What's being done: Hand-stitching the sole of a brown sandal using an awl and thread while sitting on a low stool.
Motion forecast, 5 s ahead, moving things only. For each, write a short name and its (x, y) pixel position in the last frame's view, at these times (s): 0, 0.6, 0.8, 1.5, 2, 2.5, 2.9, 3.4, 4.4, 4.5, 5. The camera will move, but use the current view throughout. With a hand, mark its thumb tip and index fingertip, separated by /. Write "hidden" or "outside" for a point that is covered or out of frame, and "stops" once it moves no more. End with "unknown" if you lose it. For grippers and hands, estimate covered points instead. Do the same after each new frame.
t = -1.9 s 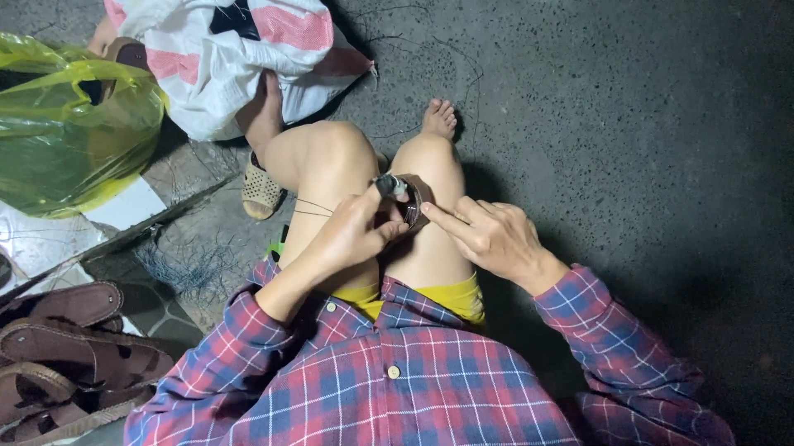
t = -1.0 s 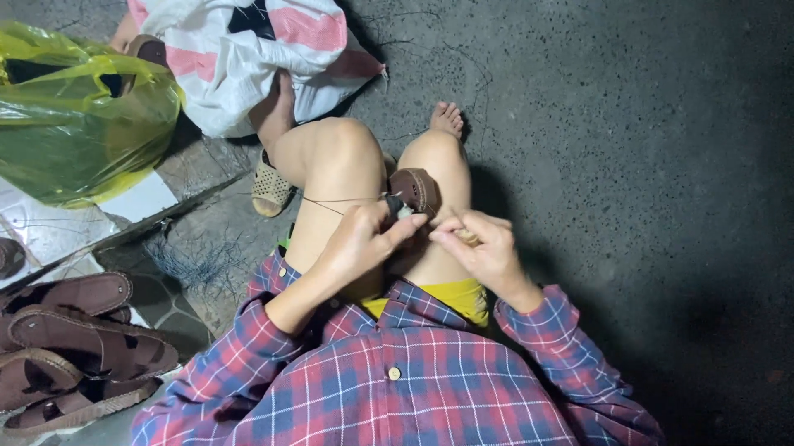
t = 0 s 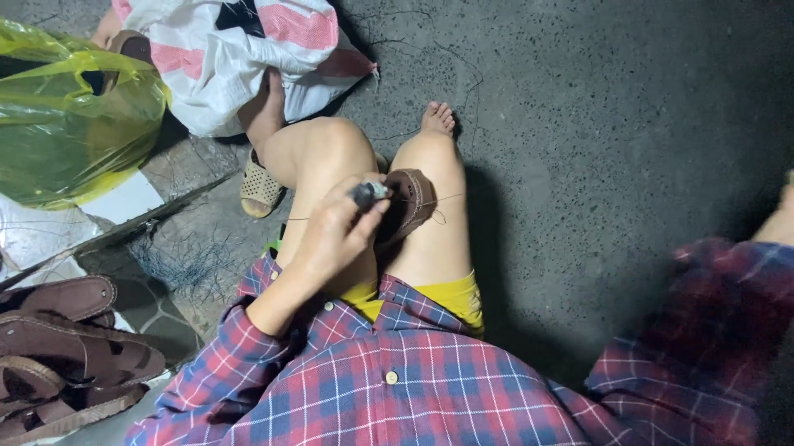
brown sandal: (407, 206) (407, 206) (407, 206) (403, 227) (413, 257) (400, 240) (401, 246) (411, 250) (405, 257) (405, 257) (415, 270)
wooden-handled awl: (446, 217) (458, 199) (455, 197) (457, 208) (452, 261) (421, 259) (461, 261) (448, 272) (471, 277) (480, 283) hidden
black-wrapped stitching tool: (368, 193) (340, 143) (367, 85) (379, 130) (413, 218) (288, 221) (360, 273) (316, 246) (261, 173) (170, 122) (397, 249)
dark stitching thread: (447, 201) (439, 192) (438, 189) (288, 204) (292, 217) (346, 231) (256, 287) (361, 241) (340, 240) (341, 219) (327, 231)
left hand: (389, 205)/(383, 199) (367, 152)/(374, 150) (390, 89)/(391, 93) (406, 147)/(402, 152) (403, 243)/(393, 246) (298, 257)/(288, 251) (352, 304)/(342, 303) (326, 268)/(321, 268) (296, 185)/(290, 187) (211, 128)/(196, 131) (408, 278)/(391, 260)
right hand: (753, 144)/(750, 127) (433, 207)/(437, 202) (430, 207)/(430, 203) (433, 211)/(435, 189) (432, 256)/(440, 239) (406, 255)/(419, 224) (438, 267)/(442, 234) (429, 281)/(434, 238) (462, 281)/(454, 252) (472, 287)/(465, 258) (451, 291)/(428, 269)

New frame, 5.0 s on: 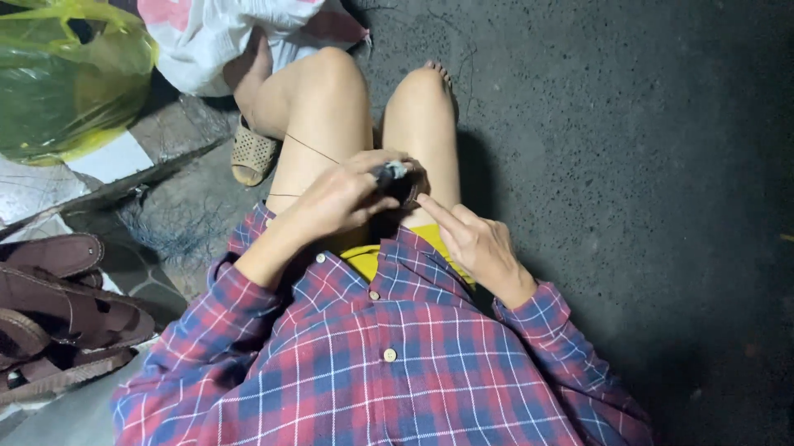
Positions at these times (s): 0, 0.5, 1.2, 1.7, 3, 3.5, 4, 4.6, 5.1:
wooden-handled awl: hidden hidden hidden hidden (476, 233) (460, 232) (429, 222) (688, 205) (450, 202)
black-wrapped stitching tool: (388, 173) (397, 168) (402, 165) (403, 171) (405, 157) (384, 200) (379, 193) (374, 178) (362, 170)
dark stitching thread: (316, 152) (314, 149) (320, 145) (318, 150) (314, 171) (323, 168) (321, 169) (454, 198) (311, 163)
left hand: (399, 203)/(382, 186) (400, 212)/(382, 189) (405, 206)/(391, 182) (406, 206)/(396, 179) (401, 201)/(404, 162) (395, 225)/(387, 220) (397, 206)/(395, 210) (384, 194)/(393, 178) (380, 181)/(378, 189)
right hand: (444, 222)/(421, 199) (448, 221)/(422, 191) (444, 218)/(421, 195) (435, 213)/(419, 196) (486, 250)/(464, 224) (432, 228)/(433, 223) (433, 228)/(423, 216) (733, 176)/(713, 180) (428, 205)/(432, 200)

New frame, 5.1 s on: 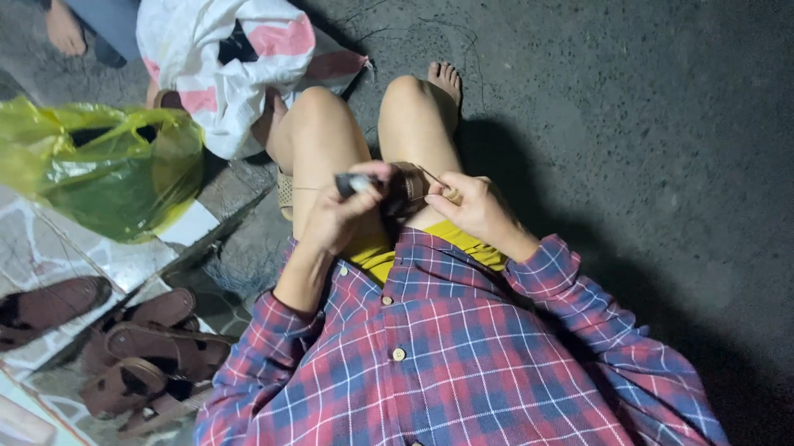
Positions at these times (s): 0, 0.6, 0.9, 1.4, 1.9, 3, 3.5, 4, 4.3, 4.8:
wooden-handled awl: (449, 192) (443, 189) (460, 183) hidden hidden hidden (460, 210) (456, 210) (467, 215) (484, 225)
black-wrapped stitching tool: (355, 183) (356, 76) (397, 190) (399, 168) (400, 152) (417, 168) (405, 205) (405, 197) (390, 184) (390, 204)
dark stitching thread: (310, 188) (308, 139) (302, 153) (336, 179) (309, 176) (317, 181) (317, 192) (319, 206) stops
left hand: (372, 189)/(374, 196) (372, 64)/(378, 71) (408, 202)/(398, 211) (233, 140)/(221, 152) (407, 182)/(386, 172) (424, 192)/(404, 181) (395, 224)/(386, 221) (404, 218)/(399, 218) (408, 222)/(402, 201) (387, 239)/(384, 226)
right hand: (429, 200)/(431, 194) (418, 197)/(419, 192) (436, 190)/(434, 184) (445, 201)/(414, 181) (446, 196)/(417, 187) (443, 224)/(427, 215) (445, 223)/(425, 210) (441, 221)/(423, 209) (447, 225)/(421, 212) (463, 238)/(455, 218)

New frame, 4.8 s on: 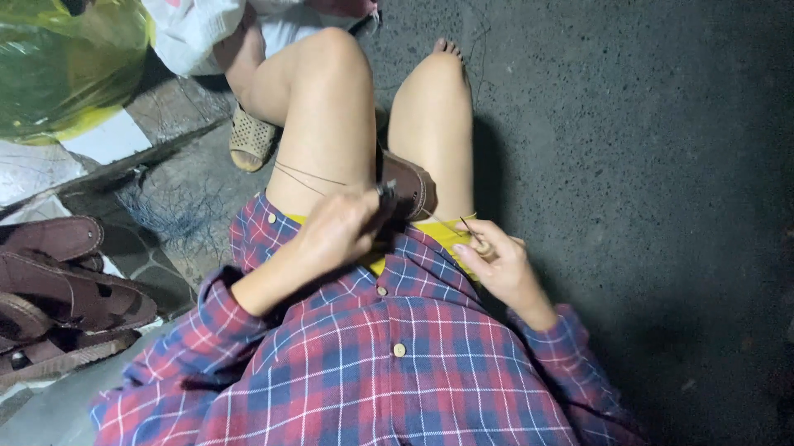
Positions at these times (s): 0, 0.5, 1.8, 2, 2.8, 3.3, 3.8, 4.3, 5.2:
wooden-handled awl: (481, 245) (449, 254) (454, 215) (456, 204) (491, 212) hidden hidden hidden hidden
black-wrapped stitching tool: (386, 195) (401, 213) (383, 180) (377, 109) (418, 202) (93, 68) (408, 157) (420, 159) (392, 201)
dark stitching thread: (310, 177) (317, 181) (302, 170) (296, 162) (303, 154) (322, 159) (303, 149) (303, 152) (296, 163)
left hand: (373, 231)/(374, 217) (414, 231)/(408, 237) (406, 194)/(408, 190) (396, 112)/(401, 115) (419, 221)/(412, 226) (132, 64)/(128, 76) (410, 182)/(395, 173) (425, 188)/(402, 174) (389, 220)/(381, 221)
right hand: (456, 252)/(455, 230) (427, 249)/(423, 238) (426, 220)/(427, 214) (427, 213)/(426, 207) (463, 211)/(452, 207) (466, 228)/(454, 195) (460, 221)/(431, 195) (461, 229)/(435, 203) (445, 224)/(429, 207)

